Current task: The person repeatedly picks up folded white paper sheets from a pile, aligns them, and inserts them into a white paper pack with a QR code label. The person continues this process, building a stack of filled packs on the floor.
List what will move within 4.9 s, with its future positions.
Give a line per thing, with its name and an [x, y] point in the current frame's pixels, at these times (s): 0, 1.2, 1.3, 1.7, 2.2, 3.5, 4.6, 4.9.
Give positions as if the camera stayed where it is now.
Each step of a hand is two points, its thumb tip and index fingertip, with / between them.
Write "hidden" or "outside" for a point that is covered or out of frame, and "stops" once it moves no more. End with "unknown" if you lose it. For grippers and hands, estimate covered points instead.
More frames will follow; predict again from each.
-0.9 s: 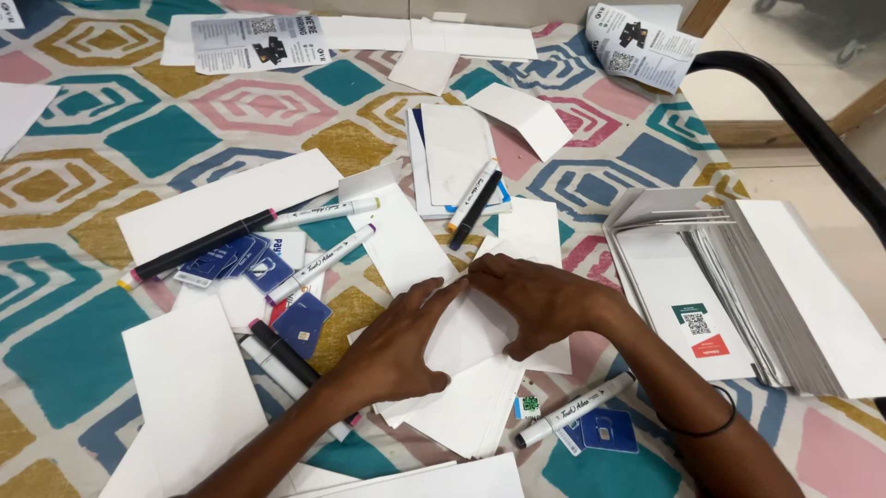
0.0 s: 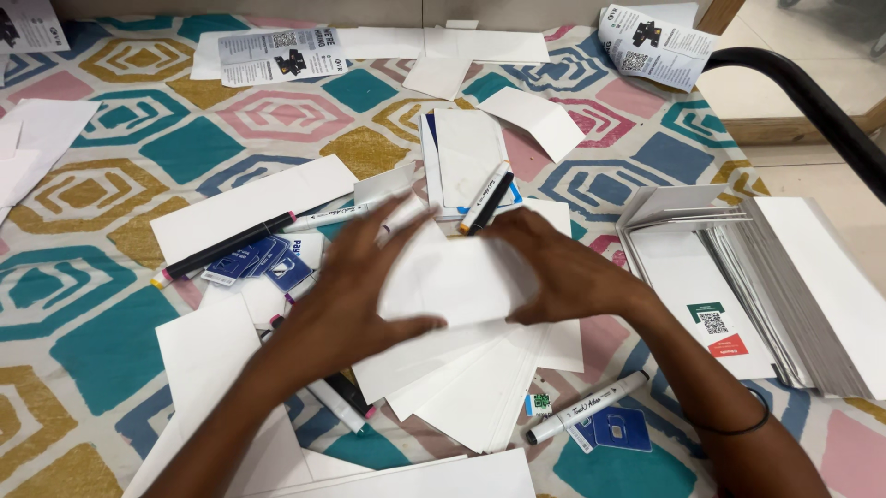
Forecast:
bunch of folded white paper sheets: [450, 281] [422, 267] [416, 264] [360, 238] [423, 281] [835, 272] [824, 265] [814, 264]
left hand: [438, 339]/[437, 211] [463, 334]/[442, 221] [451, 314]/[419, 223] [322, 229]/[261, 172] [312, 282]/[299, 164] [832, 369]/[798, 274] [823, 369]/[800, 275] [809, 383]/[810, 289]
right hand: [516, 325]/[482, 231] [462, 381]/[427, 270] [465, 381]/[428, 267] [473, 376]/[432, 252] [587, 432]/[554, 292] [832, 350]/outside [820, 354]/outside [828, 352]/[885, 308]

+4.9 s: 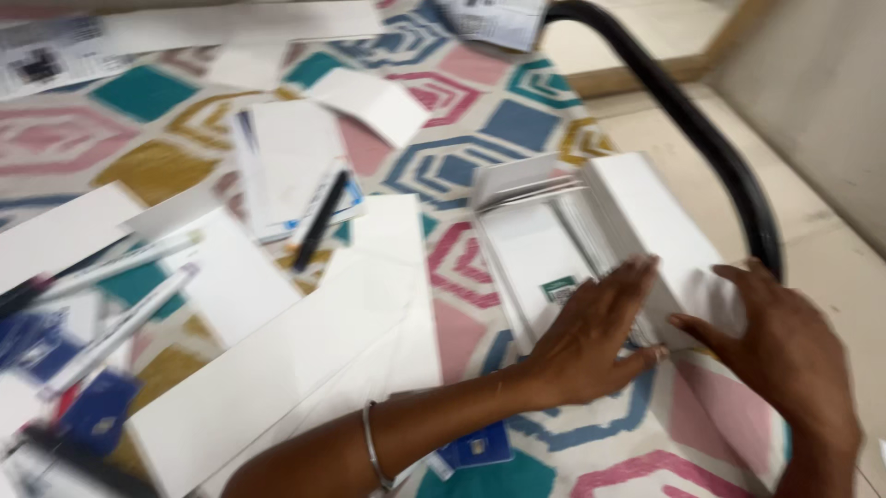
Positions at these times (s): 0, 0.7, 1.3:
small pile of folded white paper sheets: [270, 367] [359, 337] [336, 350]
left hand: [656, 356]/[648, 263] [318, 432]/[282, 312] [261, 447]/[242, 289]
right hand: [671, 318]/[712, 267] [383, 369]/[296, 296] [336, 399]/[261, 300]

